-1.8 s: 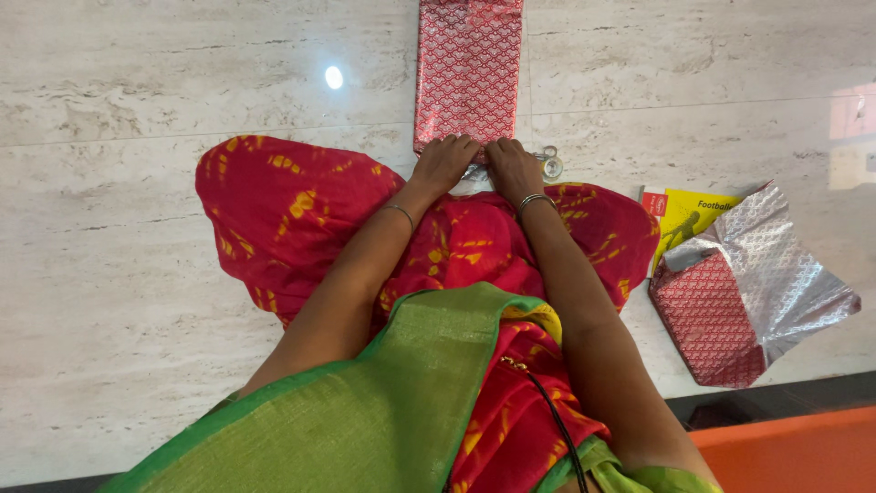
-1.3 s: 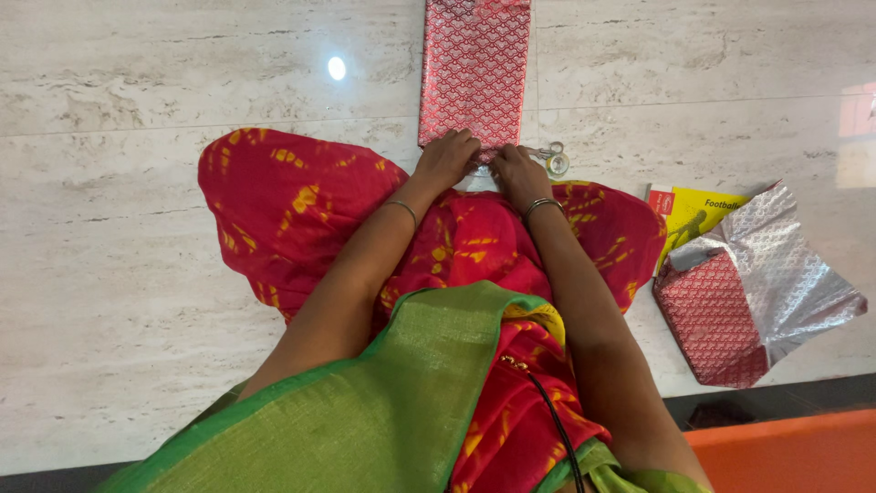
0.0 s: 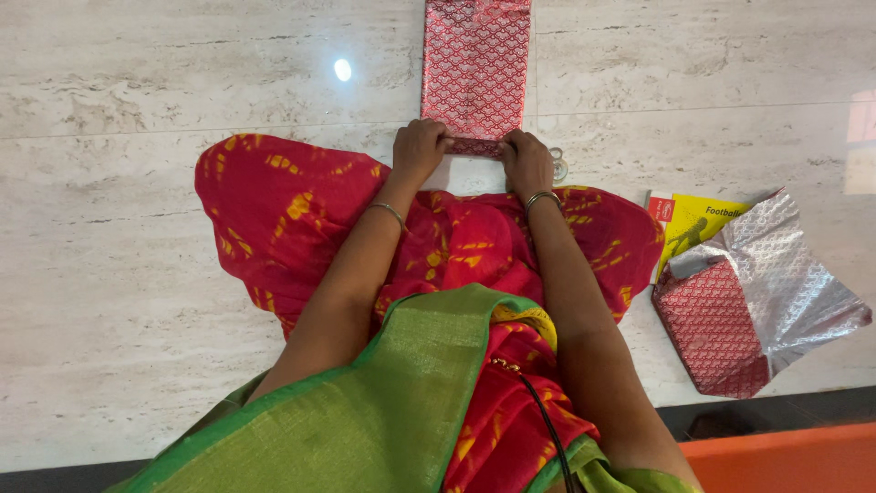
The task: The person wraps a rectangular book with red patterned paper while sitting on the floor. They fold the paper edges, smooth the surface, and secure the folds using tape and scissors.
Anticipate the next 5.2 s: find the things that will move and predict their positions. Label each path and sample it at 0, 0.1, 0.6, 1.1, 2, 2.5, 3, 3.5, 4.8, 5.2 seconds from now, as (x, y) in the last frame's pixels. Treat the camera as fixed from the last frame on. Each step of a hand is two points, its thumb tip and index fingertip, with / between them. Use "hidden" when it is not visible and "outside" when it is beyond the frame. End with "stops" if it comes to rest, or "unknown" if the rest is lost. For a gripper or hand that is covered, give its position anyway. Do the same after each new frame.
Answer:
left hand: (455, 140)/(446, 137) (454, 138)/(446, 135) (452, 136)/(445, 134) (452, 129)/(443, 127) (474, 192)/(483, 144) (468, 193)/(479, 144) (475, 159)/(479, 149) (468, 147)/(447, 105) (470, 159)/(465, 154) (470, 158)/(463, 150)
right hand: (501, 144)/(507, 143) (500, 143)/(506, 142) (501, 139)/(510, 137) (492, 141)/(504, 137) (496, 139)/(506, 133) (498, 142)/(505, 133) (501, 141)/(516, 125) (498, 143)/(522, 110) (492, 155)/(498, 149) (492, 155)/(498, 149)

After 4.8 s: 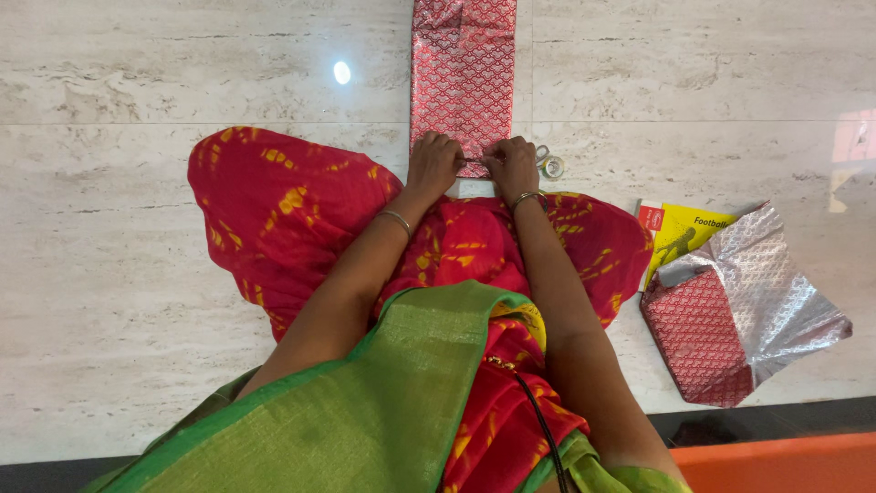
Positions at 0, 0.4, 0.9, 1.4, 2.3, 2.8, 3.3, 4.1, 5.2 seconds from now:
small roll of clear tape: (552, 167) (552, 167) (552, 167) (552, 167) (547, 170) (500, 153) (477, 163) (467, 175) (461, 173)
left hand: (462, 163)/(457, 158) (462, 162)/(455, 153) (479, 195)/(479, 166) (474, 207)/(475, 162) (476, 206)/(479, 162) (474, 205)/(476, 160) (467, 165)/(464, 151) (459, 165)/(452, 162) (451, 165)/(454, 160)
right hand: (484, 160)/(490, 154) (484, 159)/(490, 155) (487, 158)/(493, 152) (495, 151)/(495, 144) (543, 176)/(563, 151) (501, 153)/(508, 132) (476, 163)/(479, 138) (457, 174)/(460, 152) (460, 168)/(462, 155)

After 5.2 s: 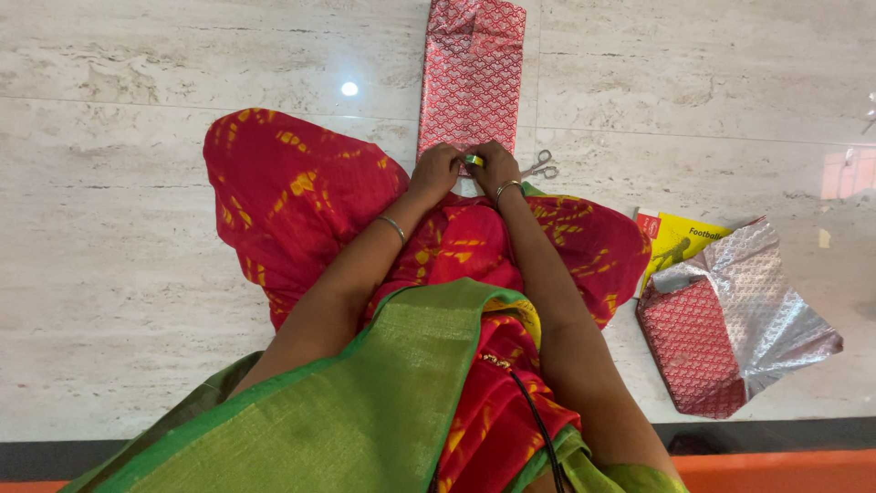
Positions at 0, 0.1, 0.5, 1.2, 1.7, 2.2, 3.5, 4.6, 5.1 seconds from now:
small roll of clear tape: (474, 160) (473, 160) (472, 161) (465, 161) (465, 160) (459, 161) hidden (454, 155) (449, 157)
left hand: (458, 163)/(462, 158) (458, 161)/(457, 157) (461, 158)/(453, 159) (441, 146)/(434, 150) (444, 146)/(446, 153) (451, 158)/(449, 158) (438, 146)/(433, 151) stops
right hand: (467, 167)/(470, 155) (467, 168)/(468, 156) (468, 169)/(468, 157) (465, 164)/(463, 151) (464, 163)/(465, 143) (460, 166)/(462, 150) (458, 167)/(446, 155) stops

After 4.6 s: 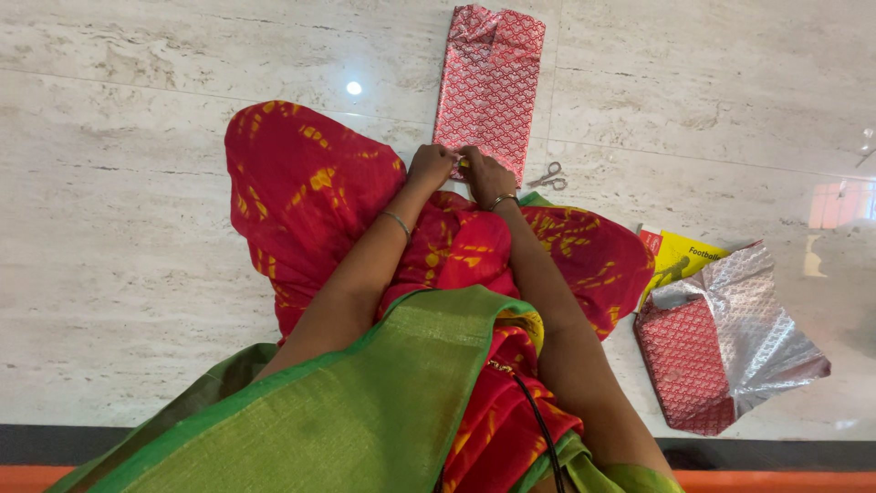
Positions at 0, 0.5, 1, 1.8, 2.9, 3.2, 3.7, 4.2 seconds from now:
left hand: (455, 157)/(452, 162) (450, 157)/(446, 161) (448, 156)/(443, 160) (442, 154)/(436, 138) (446, 186)/(446, 171) (446, 183)/(445, 168) (445, 183)/(446, 166) (450, 180)/(453, 156)

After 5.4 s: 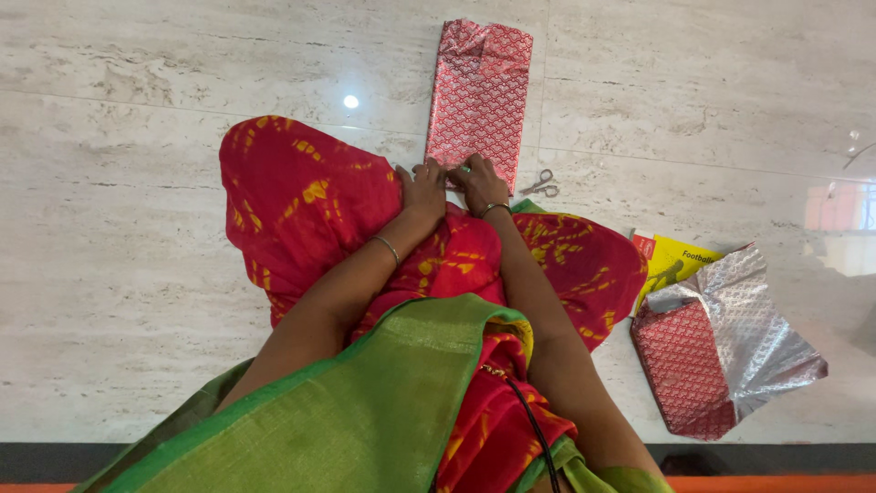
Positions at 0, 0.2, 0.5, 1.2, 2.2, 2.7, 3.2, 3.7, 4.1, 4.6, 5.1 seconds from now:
small roll of clear tape: (464, 168) (464, 170) (464, 170) (463, 171) (466, 174) (467, 173) (473, 171) (480, 170) (487, 174) (494, 171) (504, 174)
left hand: (439, 189)/(438, 165) (430, 189)/(421, 172) (435, 188)/(437, 167) (438, 187)/(436, 169) (446, 193)/(451, 174) (449, 191)/(456, 170) (456, 196)/(460, 180) (459, 194)/(465, 174) (462, 200)/(470, 174) (466, 191)/(484, 175) (476, 200)/(476, 183)
right hand: (457, 183)/(450, 179) (457, 185)/(449, 179) (458, 183)/(448, 178) (458, 183)/(450, 178) (464, 177)/(465, 169) (467, 177)/(462, 167) (476, 175)/(472, 167) (483, 176)/(480, 163) (492, 183)/(485, 170) (494, 175)/(494, 165) (509, 177)/(502, 166)

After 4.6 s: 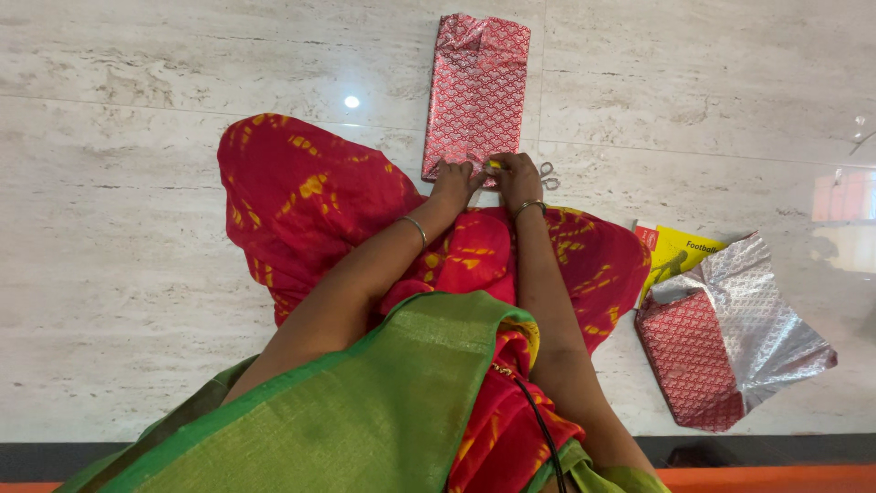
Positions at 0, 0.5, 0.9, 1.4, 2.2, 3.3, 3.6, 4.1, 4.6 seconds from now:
small roll of clear tape: (494, 166) (505, 169) (512, 172) (512, 173) (515, 171) (511, 147) stops
small metal scissors: (546, 177) (546, 177) (546, 177) (546, 177) (546, 177) (539, 180) (533, 184) (529, 190) (533, 185)
left hand: (467, 186)/(485, 170) (477, 195)/(477, 178) (479, 193)/(486, 175) (484, 192)/(489, 180) (481, 203)/(498, 175) (469, 172)/(481, 156) (457, 195)/(475, 170) (455, 202)/(475, 172) (454, 202)/(475, 172)
right hand: (495, 170)/(494, 159) (509, 171)/(503, 160) (518, 172)/(508, 163) (515, 176)/(508, 167) (507, 174)/(513, 162) (546, 183)/(551, 174) (537, 187)/(536, 172) (535, 191)/(541, 181) (526, 190)/(539, 183)

